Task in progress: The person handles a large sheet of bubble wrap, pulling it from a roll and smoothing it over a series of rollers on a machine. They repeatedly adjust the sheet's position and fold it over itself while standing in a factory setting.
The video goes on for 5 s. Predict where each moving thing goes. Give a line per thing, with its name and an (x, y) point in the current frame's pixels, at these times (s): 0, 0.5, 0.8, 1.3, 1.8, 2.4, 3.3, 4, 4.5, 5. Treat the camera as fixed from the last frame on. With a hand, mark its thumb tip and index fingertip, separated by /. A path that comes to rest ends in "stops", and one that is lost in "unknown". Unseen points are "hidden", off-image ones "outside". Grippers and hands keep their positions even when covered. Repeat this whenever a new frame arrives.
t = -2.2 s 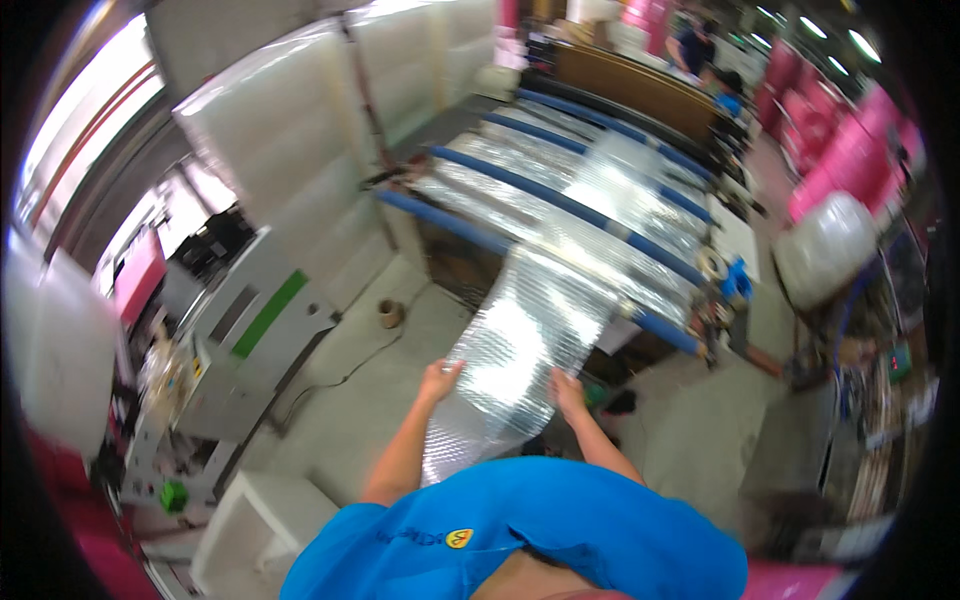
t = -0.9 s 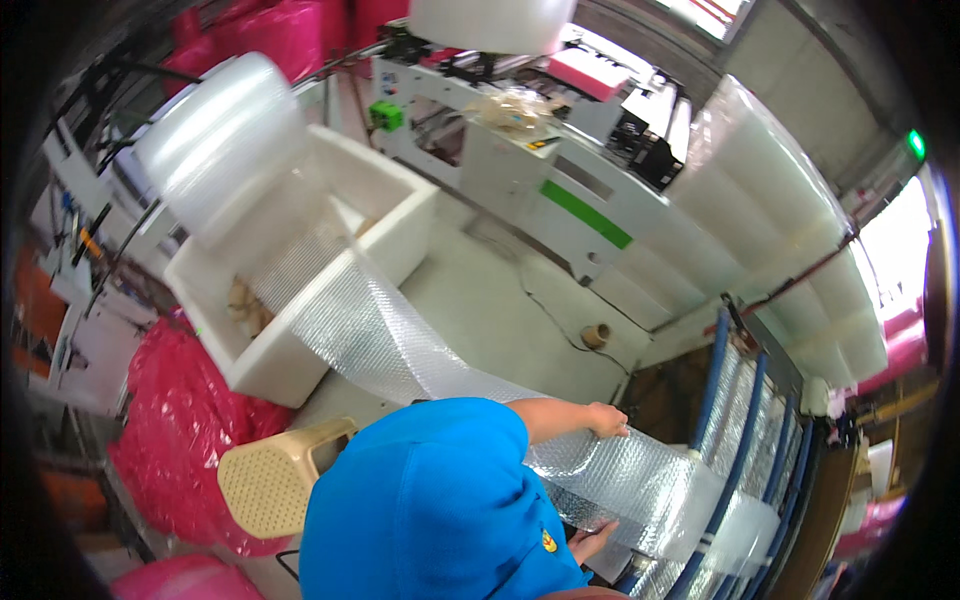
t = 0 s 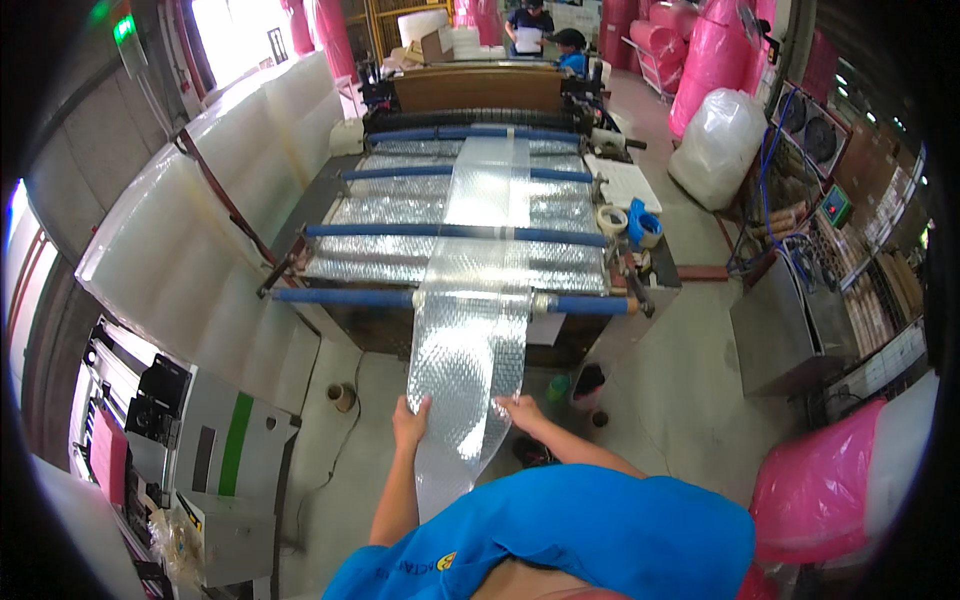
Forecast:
long clear bubble wrap sheet: (468, 352) (464, 362) (456, 356) (451, 350) (459, 343) (463, 316) (465, 384) (467, 376) (468, 368) (469, 347)
left hand: (429, 401)/(411, 399) (408, 396)/(403, 400) (410, 402)/(406, 400) (403, 406)/(405, 415) (415, 409)/(418, 421) (427, 336)/(418, 347) (419, 450)/(402, 449) (417, 444)/(404, 443) (427, 444)/(413, 446) (430, 408)/(419, 415)
right hand: (500, 402)/(501, 409) (505, 398)/(503, 418) (491, 397)/(490, 412) (489, 408)/(493, 419) (494, 415)/(496, 421) (499, 346)/(495, 354) (490, 465)/(491, 470) (500, 463)/(500, 465) (499, 466)/(502, 467) (502, 427)/(505, 431)

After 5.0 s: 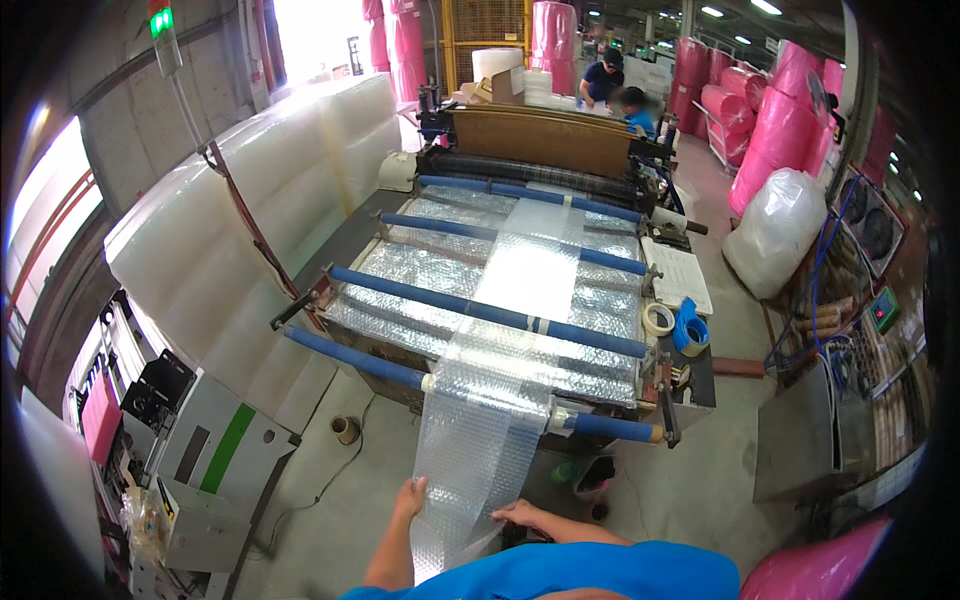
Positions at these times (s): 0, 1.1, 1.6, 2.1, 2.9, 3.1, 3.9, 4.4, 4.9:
long clear bubble wrap sheet: (480, 427) (478, 414) (466, 452) (457, 471) (473, 426) (477, 413) (472, 440) (458, 471) (461, 468)
left hand: (425, 479)/(413, 481) (437, 451)/(423, 451) (417, 526)/(397, 513) (391, 515)/(389, 513) (421, 485)/(412, 491) (426, 463)/(415, 471) (428, 512)/(408, 504) (399, 518)/(381, 509) (396, 509)/(390, 510)
right hand: (492, 515)/(496, 517) (508, 474)/(506, 476) (481, 541)/(481, 539) (510, 456)/(511, 461) (517, 450)/(517, 452) (518, 447)/(517, 450) (478, 517)/(479, 517) (480, 524)/(477, 526) (487, 529)/(484, 533)

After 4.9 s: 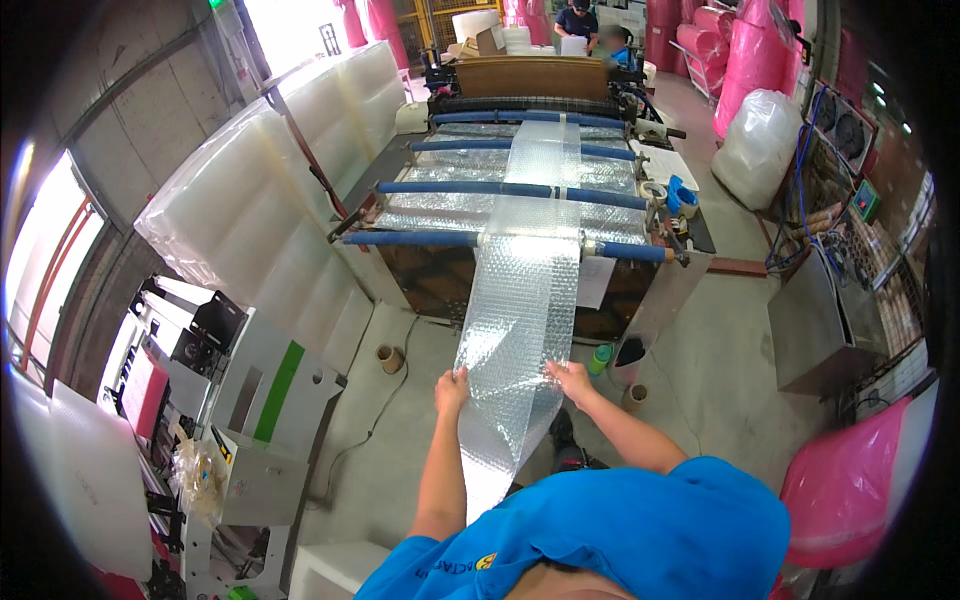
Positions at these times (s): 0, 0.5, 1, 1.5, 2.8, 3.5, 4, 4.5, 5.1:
long clear bubble wrap sheet: (518, 312) (519, 310) (517, 299) (523, 260) (514, 320) (523, 315) (524, 298) (525, 266) (519, 291)
left hand: (464, 369)/(457, 378) (472, 380)/(465, 391) (478, 351)/(470, 361) (483, 276)/(478, 288) (463, 368)/(448, 370) (473, 379)/(461, 384) (483, 339)/(472, 347) (485, 281)/(478, 294) (483, 353)/(477, 369)
right hand: (550, 364)/(547, 373) (545, 379)/(547, 383) (549, 349)/(551, 352) (555, 290)/(551, 295) (543, 383)/(536, 389) (545, 394)/(546, 400) (549, 355)/(549, 361) (555, 292)/(551, 300) (544, 353)/(542, 357)

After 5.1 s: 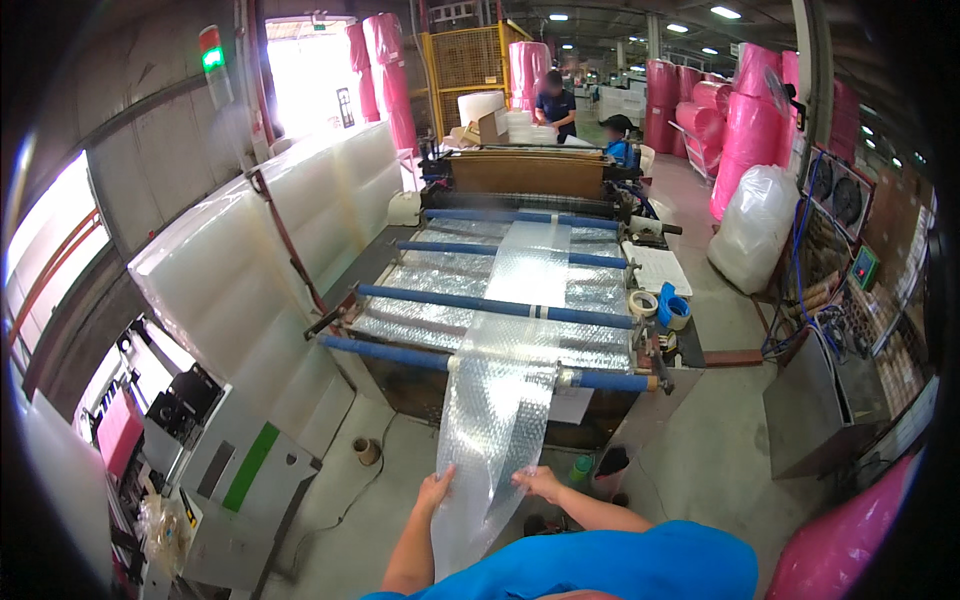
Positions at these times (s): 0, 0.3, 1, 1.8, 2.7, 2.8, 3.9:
long clear bubble wrap sheet: (495, 412) (498, 430) (479, 454) (498, 425) (498, 408) (497, 412) (488, 463)
left hand: (452, 472)/(447, 485) (466, 493)/(439, 488) (415, 521)/(406, 523) (437, 494)/(431, 501) (466, 469)/(441, 473) (465, 473)/(441, 476) (438, 514)/(417, 506)
right hand: (515, 477)/(514, 479) (499, 538)/(501, 537) (515, 489)/(514, 493) (528, 461)/(528, 469) (533, 434)/(531, 439) (532, 439)/(530, 444) (518, 515)/(509, 521)

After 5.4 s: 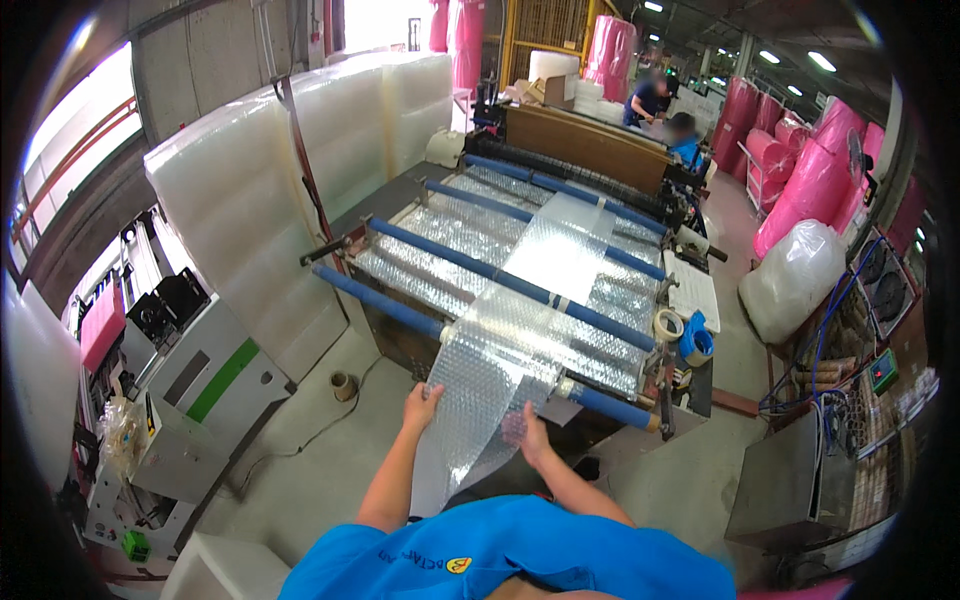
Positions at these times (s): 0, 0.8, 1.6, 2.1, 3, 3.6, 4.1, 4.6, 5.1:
long clear bubble wrap sheet: (487, 382) (465, 418) (445, 448) (463, 428) (489, 381) (470, 411) (450, 435) (462, 429) (479, 410)
left hand: (444, 391)/(431, 393) (417, 488)/(403, 467) (399, 506)/(385, 479) (396, 495)/(383, 479) (425, 396)/(419, 404) (400, 468)/(380, 457) (373, 449)/(371, 455) (378, 455)/(377, 461) (400, 448)/(396, 454)
right hand: (528, 407)/(510, 419) (467, 489)/(467, 481) (413, 509)/(390, 505) (475, 491)/(480, 494) (529, 399)/(522, 407) (482, 463)/(479, 467) (487, 481)/(477, 489) (492, 482)/(483, 490) (496, 473)/(488, 481)

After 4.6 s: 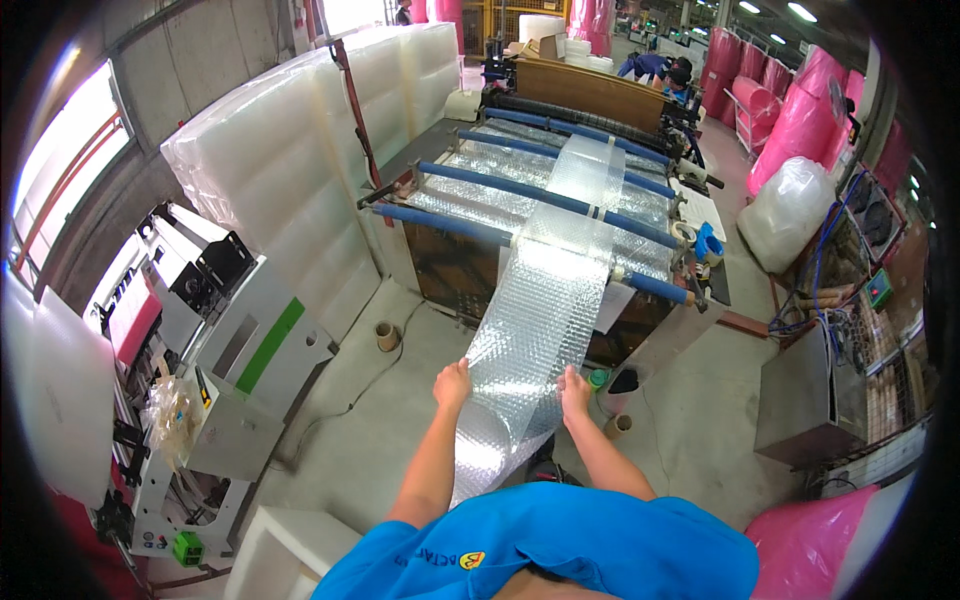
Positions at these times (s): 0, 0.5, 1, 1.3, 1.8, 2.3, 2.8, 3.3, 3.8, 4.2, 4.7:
long clear bubble wrap sheet: (537, 322) (540, 315) (550, 281) (549, 277) (537, 305) (538, 323) (534, 324) (532, 326) (540, 298) (547, 281) (545, 292)
left hand: (464, 361)/(460, 371) (475, 360)/(469, 370) (500, 286)/(496, 297) (503, 276)/(498, 289) (492, 360)/(469, 366) (472, 359)/(460, 361) (477, 371)/(466, 372) (481, 383)/(463, 388) (501, 315)/(482, 318) (513, 284)/(500, 289) (511, 340)/(488, 336)
right hand: (570, 367)/(560, 378) (564, 369)/(558, 379) (584, 302)/(574, 313) (578, 304)/(570, 314) (551, 350)/(548, 352) (545, 395)/(538, 403) (549, 394)/(539, 407) (537, 413)/(535, 419) (563, 342)/(558, 349) (586, 313)/(566, 322) (563, 335)/(527, 352)

